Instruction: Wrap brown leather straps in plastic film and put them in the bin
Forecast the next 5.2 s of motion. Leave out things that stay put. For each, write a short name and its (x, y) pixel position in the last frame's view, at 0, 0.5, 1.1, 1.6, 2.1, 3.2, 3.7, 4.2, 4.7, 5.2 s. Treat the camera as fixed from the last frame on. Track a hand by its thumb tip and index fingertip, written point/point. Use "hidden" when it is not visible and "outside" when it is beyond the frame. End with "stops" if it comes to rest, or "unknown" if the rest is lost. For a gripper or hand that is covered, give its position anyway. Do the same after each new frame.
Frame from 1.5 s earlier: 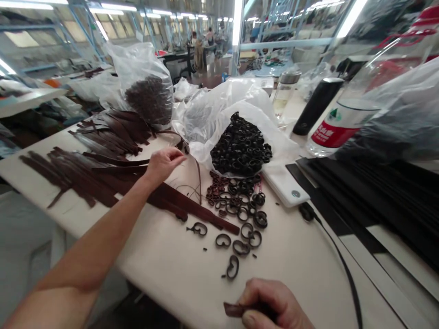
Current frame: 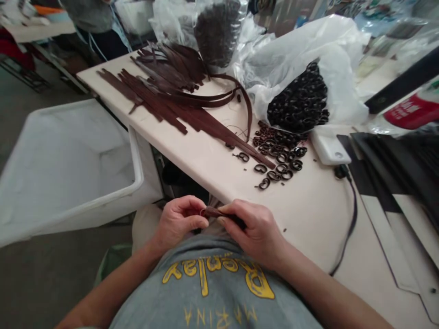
brown leather strap with film sleeve: (218, 213) (218, 222) (226, 209) (214, 213) (203, 209) (197, 200) (176, 191) (124, 173) stops
brown leather strap: (216, 129) (216, 129) (216, 129) (216, 129) (216, 129) (216, 129) (216, 129) (216, 129) (213, 125) (233, 144)
small dark loop: (204, 213) (201, 224) (192, 213) (178, 211) (192, 212) hidden hidden hidden hidden hidden
left hand: (209, 222)/(204, 211) (204, 235)/(202, 227) (190, 217)/(196, 208) (175, 210)/(179, 207) (186, 215)/(188, 208) (166, 193)/(172, 186) (107, 174)/(111, 160) (54, 98)/(46, 93) (192, 143)/(195, 133) (198, 110)/(206, 108)
right hand: (224, 218)/(221, 217) (211, 228)/(212, 234) (194, 215)/(199, 220) (195, 222)/(198, 219) (192, 220)/(197, 224) (208, 225)/(210, 226) (209, 214)/(205, 205) (249, 179)/(245, 175) (230, 140)/(232, 139) (264, 169)/(265, 174)

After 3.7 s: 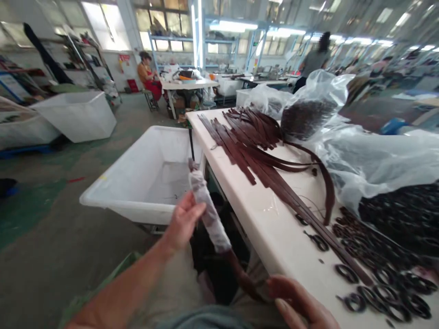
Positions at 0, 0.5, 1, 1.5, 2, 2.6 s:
brown leather strap with film sleeve: (218, 233) (185, 193) stops
brown leather strap: (288, 195) (288, 195) (285, 188) (322, 225) outside outside
left hand: (207, 205)/(206, 191) (191, 136)/(187, 131) (277, 207)/(275, 196) (285, 177)/(293, 179) (399, 274)/(421, 295) (340, 273)/(335, 272)
right hand: (272, 301)/(263, 281) (341, 287)/(328, 275) (305, 215)/(305, 214) (382, 294)/(378, 300) unknown

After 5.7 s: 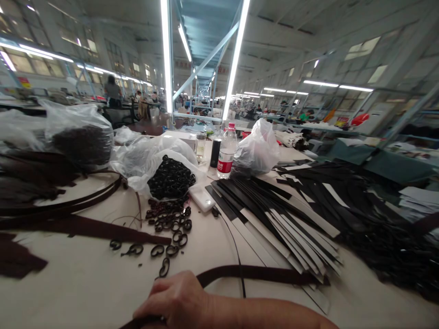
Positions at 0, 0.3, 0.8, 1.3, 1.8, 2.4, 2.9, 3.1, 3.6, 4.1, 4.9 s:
brown leather strap: (223, 271) (235, 275) (228, 278) (222, 278) (224, 277) (225, 276) (225, 284) (227, 288) (232, 291) (227, 294) (205, 300)
small dark loop: hidden hidden (122, 328) outside outside (134, 320) (136, 322) (137, 323) (139, 326) hidden hidden
right hand: outside/(134, 319) outside/(142, 326) (141, 320)/(145, 325) (143, 307)/(147, 314) (140, 321)/(143, 328) (140, 320)/(136, 325) (135, 325)/(151, 313) (134, 328)/(156, 322) outside (139, 328)/(155, 318) (142, 320)/(154, 325)

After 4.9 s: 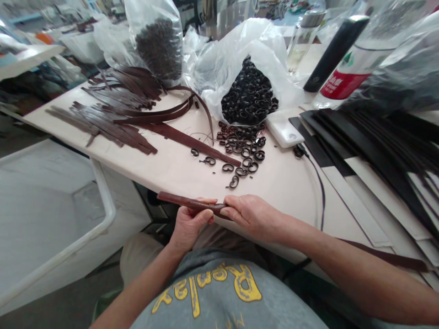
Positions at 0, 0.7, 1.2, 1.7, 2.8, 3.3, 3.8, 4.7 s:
brown leather strap: (281, 225) (253, 182) (355, 181) (292, 192) hidden hidden (231, 171) (305, 190)
clear plastic film sleeve: hidden hidden hidden hidden hidden (182, 94) (176, 92) (194, 134)
left hand: (211, 211)/(214, 202) (295, 260)/(301, 204) (232, 217)/(242, 218) (238, 198)/(242, 195) (167, 97)/(167, 99) (185, 94)/(183, 96) (171, 107)/(173, 104) (204, 131)/(206, 132)
right hand: (221, 209)/(228, 216) (236, 163)/(236, 162) unknown

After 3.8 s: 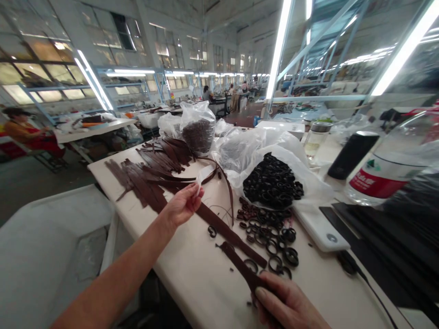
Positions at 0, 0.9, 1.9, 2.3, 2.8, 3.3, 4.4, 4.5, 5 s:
brown leather strap: (254, 281) outside outside outside outside outside (301, 303) (303, 304) (305, 304)
clear plastic film sleeve: (204, 175) (214, 222) (222, 208) (248, 233) (241, 236) (245, 241) (216, 210) (219, 210) (215, 204)
left hand: (197, 187)/(199, 185) (225, 220)/(227, 222) (236, 217)/(234, 218) (249, 228)/(250, 226) (229, 217)/(231, 217) (251, 240)/(248, 235) (260, 256)/(258, 237) (240, 237)/(241, 224) (253, 246)/(254, 232)
right hand: (252, 286)/(257, 304) (270, 305)/(282, 324) (286, 280)/(285, 293) (279, 267)/(289, 295) (276, 273)/(285, 299) (280, 283)/(286, 305) (277, 283)/(283, 307) (276, 282)/(282, 306) (282, 302)/(266, 265)

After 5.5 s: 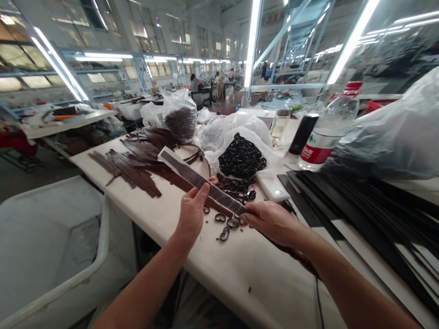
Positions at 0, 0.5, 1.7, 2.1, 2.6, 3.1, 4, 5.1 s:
brown leather strap: (254, 219) (257, 243) (244, 230) (246, 224) (290, 198) (290, 204) (306, 210) (322, 225)
clear plastic film sleeve: (201, 183) (212, 198) (212, 209) (218, 217) (271, 195) (271, 211) (291, 208) (296, 224)
small dark loop: hidden hidden hidden hidden hidden hidden (224, 200) (221, 211)
left hand: (207, 182)/(211, 180) (208, 192)/(213, 190) (185, 196)/(189, 190) (165, 202)/(161, 190) (223, 214)/(224, 224) (217, 228)/(217, 237) (224, 202)/(226, 203) (219, 211)/(219, 206)
right hand: (242, 217)/(248, 225) (227, 216)/(235, 229) (227, 223)/(236, 235) (243, 228)/(245, 232) (228, 221)/(226, 210) (221, 232)/(218, 227) (240, 205)/(240, 209) (230, 215)/(231, 219)

